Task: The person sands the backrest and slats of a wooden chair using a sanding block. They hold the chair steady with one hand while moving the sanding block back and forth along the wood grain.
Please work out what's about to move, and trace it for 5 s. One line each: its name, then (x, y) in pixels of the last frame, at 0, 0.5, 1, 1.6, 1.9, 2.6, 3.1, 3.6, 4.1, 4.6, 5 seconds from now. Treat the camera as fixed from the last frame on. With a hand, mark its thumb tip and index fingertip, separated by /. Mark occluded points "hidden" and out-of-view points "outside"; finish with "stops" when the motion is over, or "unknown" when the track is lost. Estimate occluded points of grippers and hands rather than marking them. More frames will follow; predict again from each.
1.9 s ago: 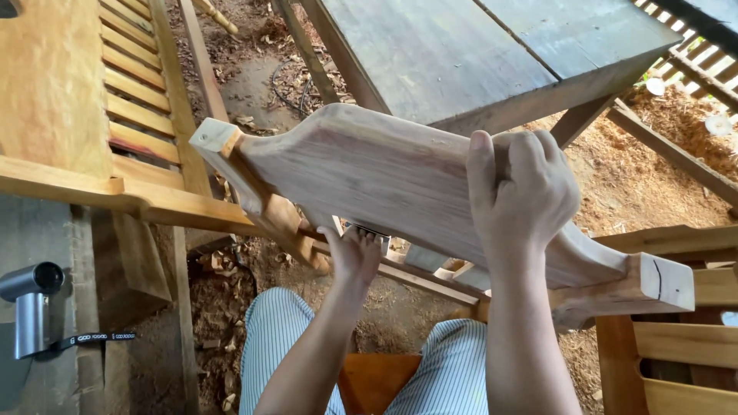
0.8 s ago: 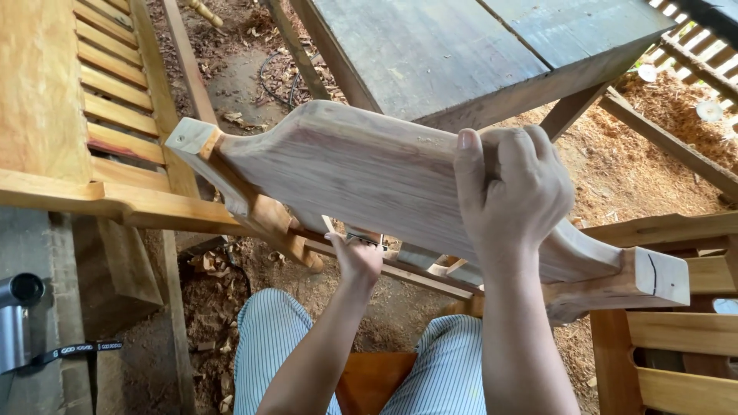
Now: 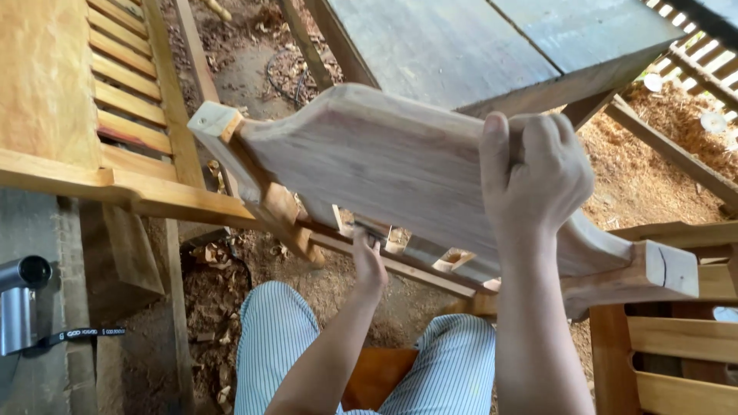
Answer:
wooden chair backrest frame: (409, 187) (411, 199) (408, 199) (411, 201) (409, 201) (411, 203) (413, 208) (410, 206) (411, 206) (407, 195) (405, 191)
left hand: (353, 224)/(370, 225) (380, 236)/(352, 228) (398, 243)/(356, 225) (400, 235)/(360, 222) (386, 228)/(345, 218) (400, 231)/(352, 216) (396, 238)/(352, 215) (401, 231)/(356, 210) (402, 235)/(361, 218) (393, 221)/(349, 204) (399, 225)/(353, 208)
right hand: (498, 114)/(508, 145) (508, 110)/(517, 144) (512, 111)/(518, 139) (515, 108)/(518, 140) (514, 110)/(516, 140) (513, 111)/(516, 140) (514, 104)/(518, 140) (526, 86)/(527, 123) (529, 80)/(530, 119) (537, 79)/(537, 112) (542, 79)/(540, 110)

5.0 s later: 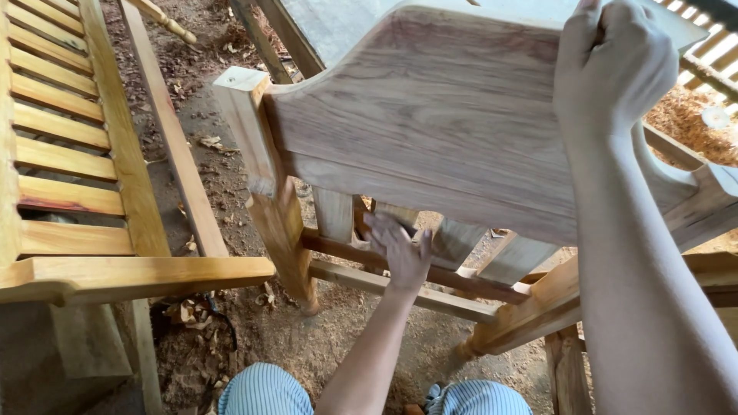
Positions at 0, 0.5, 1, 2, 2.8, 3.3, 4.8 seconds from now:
left hand: (428, 224)/(376, 210) (424, 226)/(384, 221) (415, 237)/(383, 219) (391, 231)/(386, 228) (397, 214)/(395, 218) (401, 216)/(398, 222) (395, 224)/(389, 225)
right hand: (602, 22)/(600, 58) (602, 21)/(601, 59) (600, 16)/(593, 63) (611, 8)/(598, 58) stops

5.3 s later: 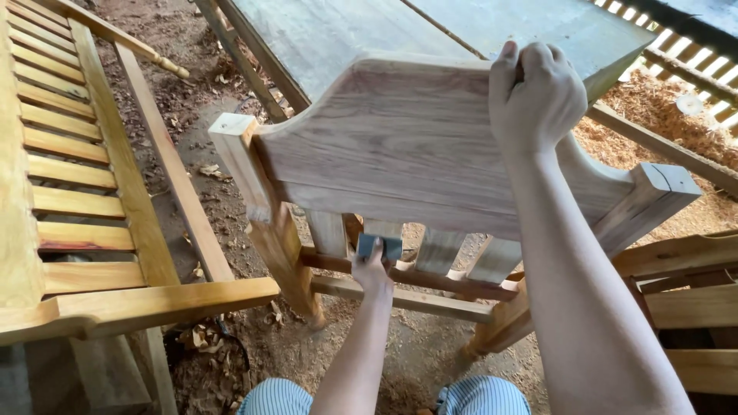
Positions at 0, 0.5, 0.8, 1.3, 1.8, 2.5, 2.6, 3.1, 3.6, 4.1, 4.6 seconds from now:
dark gray sanding block: (379, 247) (373, 239) (371, 229) (367, 234) (372, 239) (381, 246) (384, 237) (389, 243) (392, 236) (388, 233) (370, 234)
left hand: (375, 239)/(371, 240) (369, 233)/(364, 235) (366, 229)/(357, 227) (366, 225)/(359, 225) (368, 235)/(361, 235) (379, 239)/(372, 242) (381, 234)/(375, 234) (385, 236)/(377, 235) (387, 233)/(381, 230) (383, 228)/(379, 226) (365, 231)/(360, 229)

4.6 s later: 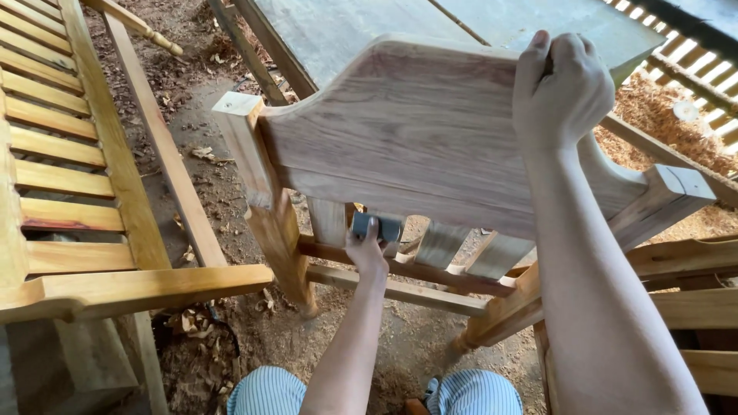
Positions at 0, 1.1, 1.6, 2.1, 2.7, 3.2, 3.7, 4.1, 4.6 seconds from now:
dark gray sanding block: (377, 227) (380, 230) (368, 244) (391, 257) (367, 286) (377, 265) (377, 266) (380, 257) (383, 252)
left hand: (372, 223)/(367, 222) (377, 218)/(373, 218) (370, 245)/(361, 235) (377, 251)/(390, 253) (366, 283)/(372, 281) (378, 264)/(385, 251) (343, 89)/(339, 88) (328, 82)/(319, 121) (331, 101)/(332, 126)
right hand: (554, 45)/(546, 78) (547, 45)/(540, 83) (552, 46)/(545, 77) (551, 45)/(546, 76) (468, 190)/(513, 179) (392, 260)/(380, 262) (384, 262)/(379, 266) (388, 253)/(379, 254) (389, 251)/(383, 250)

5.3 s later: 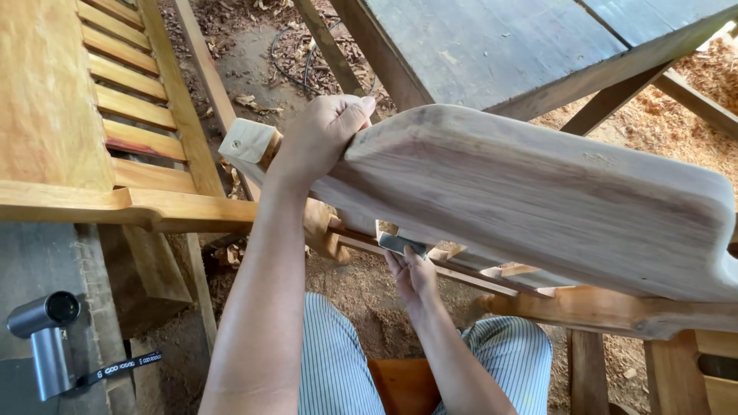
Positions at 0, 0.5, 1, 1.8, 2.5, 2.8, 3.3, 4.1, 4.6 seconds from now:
dark gray sanding block: (401, 244) (415, 254) (415, 255) (406, 250) (410, 253) (414, 252) (414, 254) (405, 251) (407, 277)
left hand: (369, 99)/(366, 126) (368, 102)/(366, 136) (367, 98)/(367, 130) (370, 96)/(363, 136) (363, 98)/(361, 138) (364, 102)/(358, 141) (363, 95)/(359, 136) (367, 102)/(360, 144) (364, 96)/(354, 134)
right hand: (409, 246)/(402, 241) (423, 257)/(421, 257) (423, 257)/(422, 254) (411, 250)/(404, 247) (416, 253)/(410, 246) (421, 251)/(418, 244) (422, 253)/(421, 249) (414, 252)/(410, 247) (407, 276)/(410, 250)

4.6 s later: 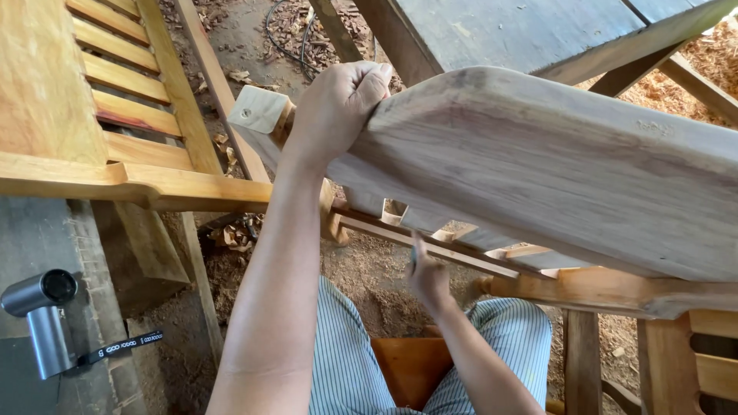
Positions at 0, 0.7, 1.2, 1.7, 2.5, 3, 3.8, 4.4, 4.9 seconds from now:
wooden chair backrest frame: (502, 191) (503, 192) (506, 193) (496, 193) (506, 200) (518, 193) (516, 190) (526, 185) (524, 185)
dark gray sanding block: (413, 261) (428, 263) (423, 234) (422, 223) (433, 228) (416, 259) (429, 259) (451, 223) (437, 233)
left hand: (386, 66)/(371, 109) (389, 65)/(373, 105) (387, 61)/(374, 107) (380, 73)/(365, 114) (386, 71)/(372, 117) (388, 68)/(362, 111) (389, 59)/(367, 102) (393, 53)/(373, 96) (401, 54)/(374, 95)
right hand: (413, 260)/(416, 234) (430, 257)/(424, 235) (427, 234)/(429, 231) (432, 226)/(428, 225) (441, 232)/(444, 228) (417, 256)/(455, 223) (435, 253)/(448, 241) (438, 225)/(444, 217) (431, 231)/(430, 230)

